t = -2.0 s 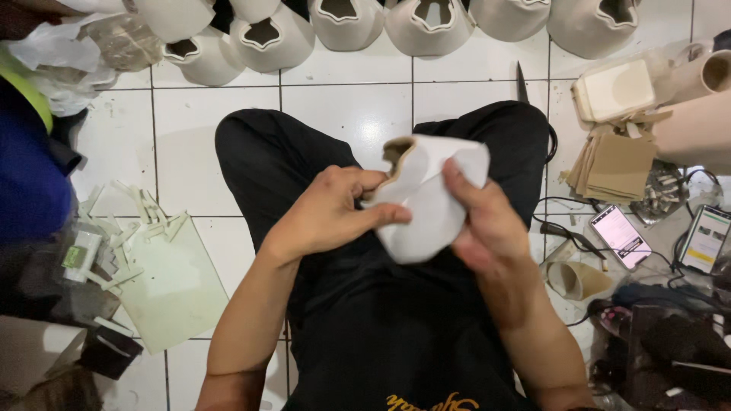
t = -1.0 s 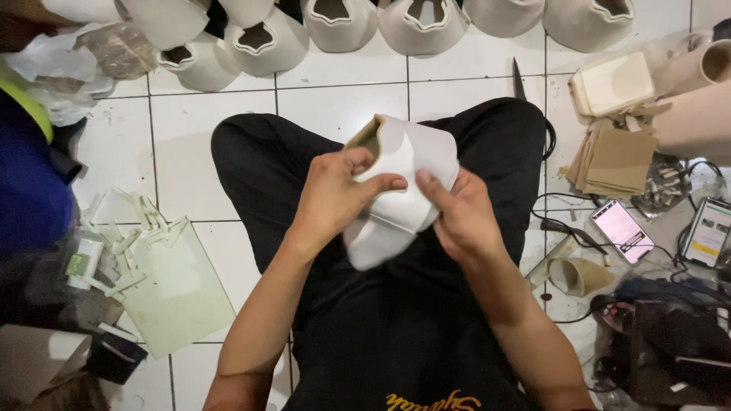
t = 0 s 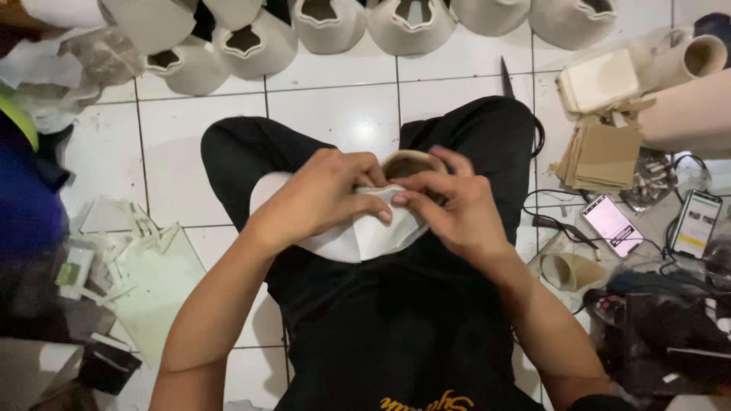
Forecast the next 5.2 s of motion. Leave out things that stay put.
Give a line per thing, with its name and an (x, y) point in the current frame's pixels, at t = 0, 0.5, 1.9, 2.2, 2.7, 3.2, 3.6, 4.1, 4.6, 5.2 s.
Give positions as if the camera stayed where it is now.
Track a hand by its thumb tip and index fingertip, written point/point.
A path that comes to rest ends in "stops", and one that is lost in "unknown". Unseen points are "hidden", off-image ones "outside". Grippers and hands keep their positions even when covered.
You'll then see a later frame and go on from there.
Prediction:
white and grey shoe upper: (365, 226) (358, 225) (372, 152) (386, 143) (381, 147) (388, 159) (379, 157) (378, 169) (370, 167) (375, 197)
left hand: (392, 223)/(385, 197) (397, 209)/(384, 200) (395, 177)/(379, 195) (402, 193)/(378, 215) (398, 211)/(374, 193) (403, 227)/(390, 213) (404, 218)/(383, 215) (405, 222)/(386, 222) (399, 220)/(386, 206) (388, 183)/(376, 190)
right hand: (402, 206)/(405, 190) (399, 200)/(397, 194) (417, 164)/(415, 174) (397, 182)/(398, 173) (406, 164)/(405, 155) (398, 167)/(406, 154) (404, 162)/(396, 155) (394, 176)/(400, 164) (404, 171)/(399, 160) (389, 179)/(400, 153)

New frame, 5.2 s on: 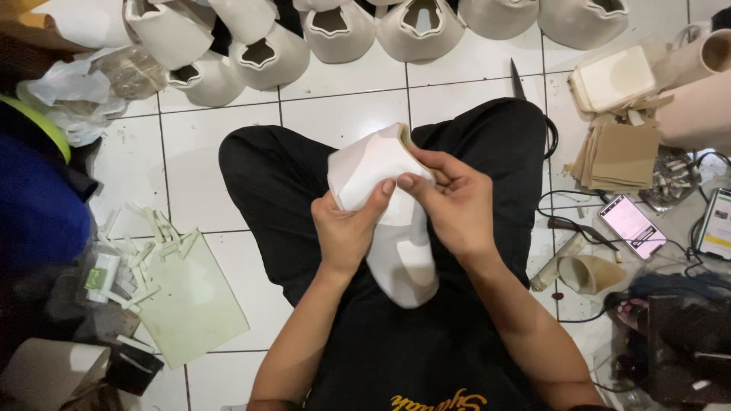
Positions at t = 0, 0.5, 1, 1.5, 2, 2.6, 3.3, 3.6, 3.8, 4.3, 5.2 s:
white and grey shoe upper: (386, 200) (381, 201) (380, 192) (378, 199) (350, 189) (348, 148) (408, 221) (363, 172) (353, 171) (304, 163) (403, 209)
large black scissors: (520, 95) (520, 95) (520, 95) (520, 95) (520, 95) (520, 95) (520, 95) (520, 95) (520, 95) (524, 119) (512, 327)
left hand: (398, 185)/(386, 193) (353, 167)/(368, 176) (354, 182)/(368, 153) (335, 203)/(365, 179) (329, 209)/(354, 169) (332, 174)/(344, 142) (377, 214)/(360, 185) (348, 194)/(360, 160) (330, 189)/(345, 147) (313, 189)/(313, 135) (403, 248)/(407, 189)
right hand: (399, 182)/(409, 156) (414, 179)/(410, 175) (416, 183)/(414, 183) (439, 170)/(415, 159) (442, 236)/(400, 192) (462, 166)/(414, 182) (379, 187)/(394, 176) (556, 59)/(532, 75) (532, 106)/(531, 112) (530, 136)/(537, 131) (511, 361)/(454, 292)

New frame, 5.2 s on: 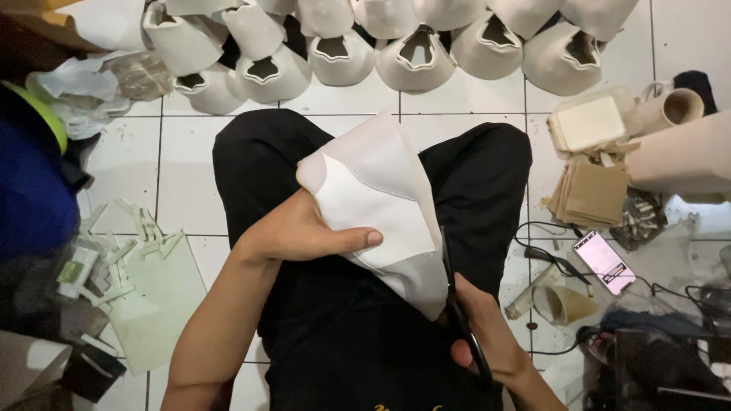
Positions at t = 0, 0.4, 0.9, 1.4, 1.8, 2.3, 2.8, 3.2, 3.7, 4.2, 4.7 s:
white and grey shoe upper: (379, 211) (354, 207) (342, 211) (349, 217) (339, 213) (323, 206) (381, 245) (330, 195) (334, 189) (343, 192) (339, 192)
large black scissors: (453, 299) (431, 293) (419, 283) (398, 272) (405, 267) (402, 252) (424, 190) (416, 232) (387, 271) (402, 273) (396, 267)
left hand: (376, 247)/(385, 195) (321, 199)/(349, 167) (344, 241)/(355, 191) (358, 252)/(370, 209) (339, 247)/(348, 199) (306, 250)/(325, 193) (360, 321)/(386, 264) (332, 238)/(343, 194) (352, 244)/(353, 210) (357, 239)/(362, 205) (353, 233)/(344, 176)
right hand: (467, 358)/(424, 299) (434, 359)/(451, 328) (427, 351)/(446, 306) (419, 339)/(438, 301) (434, 330)/(437, 311) (424, 307)/(427, 308) (388, 254)/(423, 241) (423, 268)/(427, 238) (404, 333)/(402, 289) (399, 315)/(415, 319) (416, 321)/(411, 319)

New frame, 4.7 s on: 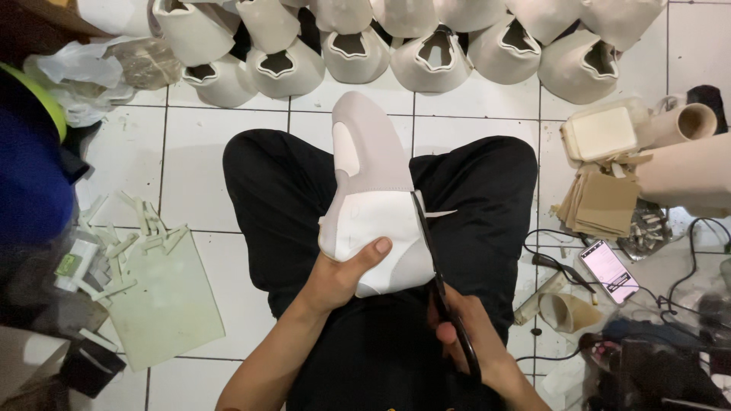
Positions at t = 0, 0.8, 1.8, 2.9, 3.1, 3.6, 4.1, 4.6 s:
white and grey shoe upper: (373, 202) (341, 194) (471, 216) (417, 195) (435, 202) (418, 218) (438, 223) (412, 221)
large black scissors: (440, 285) (470, 238) hidden (458, 300) (458, 300) (458, 300) (458, 300) hidden
left hand: (390, 246)/(377, 185) (303, 185)/(357, 163) (425, 250)/(408, 244) (411, 235)/(376, 243) (413, 249)/(383, 248) (413, 236)/(378, 232) (418, 241)/(413, 217) (409, 222)/(393, 204)
right hand: (452, 338)/(437, 330) (463, 273)/(480, 265) (431, 252)/(450, 207) (431, 211)/(423, 198) (456, 187)/(437, 180) (441, 207)/(423, 205) (474, 181)/(453, 177) (439, 212)/(434, 197)

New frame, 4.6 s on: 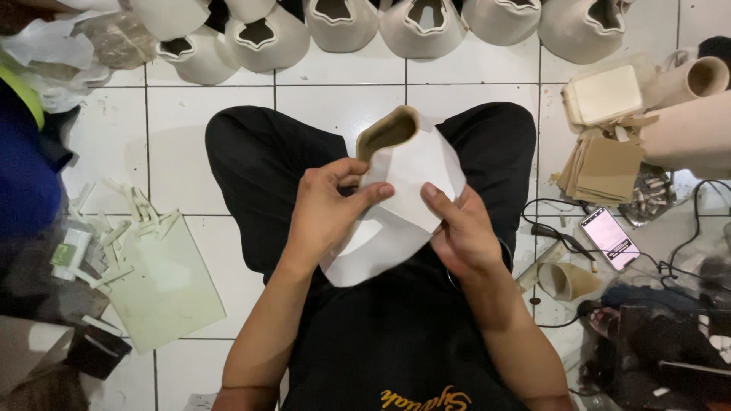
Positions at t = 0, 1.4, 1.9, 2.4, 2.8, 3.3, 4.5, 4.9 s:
white and grey shoe upper: (400, 196) (351, 154) (348, 158) (357, 160) (365, 154) (358, 155) (387, 169) (387, 168)
large black scissors: hidden (460, 232) (473, 231) (443, 226) (432, 249) (449, 249) (441, 213) (440, 221)
left hand: (396, 198)/(379, 180) (323, 182)/(342, 167) (314, 144)/(341, 147) (319, 168)/(355, 120) (306, 170)/(322, 142) (310, 171)/(317, 167) (346, 184)/(376, 161) (343, 197)/(367, 172)
right hand: (427, 186)/(423, 170) (461, 275)/(488, 253) (464, 285)/(480, 251) (439, 293)/(476, 243) (442, 316)/(486, 254) (439, 329)/(508, 276) (425, 290)/(495, 241) (434, 294)/(492, 248)

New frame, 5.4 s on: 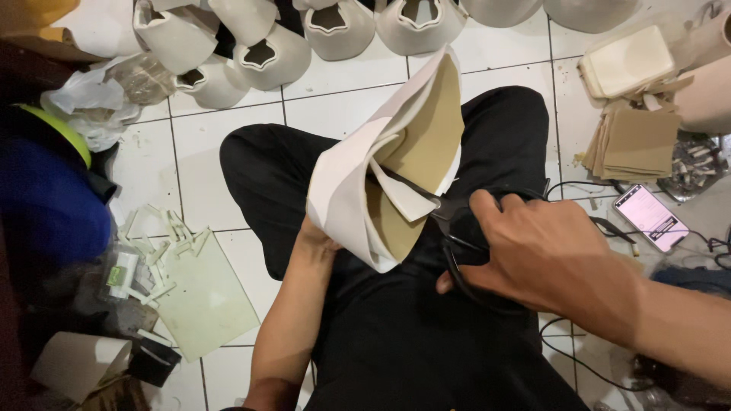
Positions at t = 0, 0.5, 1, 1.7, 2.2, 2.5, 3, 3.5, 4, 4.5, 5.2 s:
white and grey shoe upper: (385, 162) (387, 170) (384, 173) (376, 168) (388, 168) (390, 173) (359, 140) (317, 137) (393, 149) (402, 145) (352, 167)
large black scissors: (445, 208) (444, 214) (445, 212) (447, 213) (442, 205) (436, 211) (526, 140) (483, 105) (473, 102) (530, 118) (453, 247)
rectangular white lining offcut: hidden hidden hidden (409, 147) (410, 161) (393, 149) (371, 131) (414, 132) hidden hidden hidden
left hand: (341, 197)/(357, 175) (354, 190)/(373, 149) (350, 188)/(378, 143) (327, 187)/(347, 159) (360, 197)/(363, 151) (352, 186)/(375, 162) (346, 180)/(340, 146) (290, 147)/(305, 132) (335, 205)/(355, 149) (356, 209)/(390, 176) (362, 236)/(356, 176)
right hand: (436, 293)/(501, 239) (440, 291)/(500, 240) (449, 279)/(495, 239) (451, 281)/(500, 248) (430, 280)/(504, 227) (432, 277)/(497, 232) (458, 200)/(495, 173) (419, 143)/(467, 130) (444, 206)/(431, 184) (473, 201)/(476, 175) (459, 327)/(458, 243)

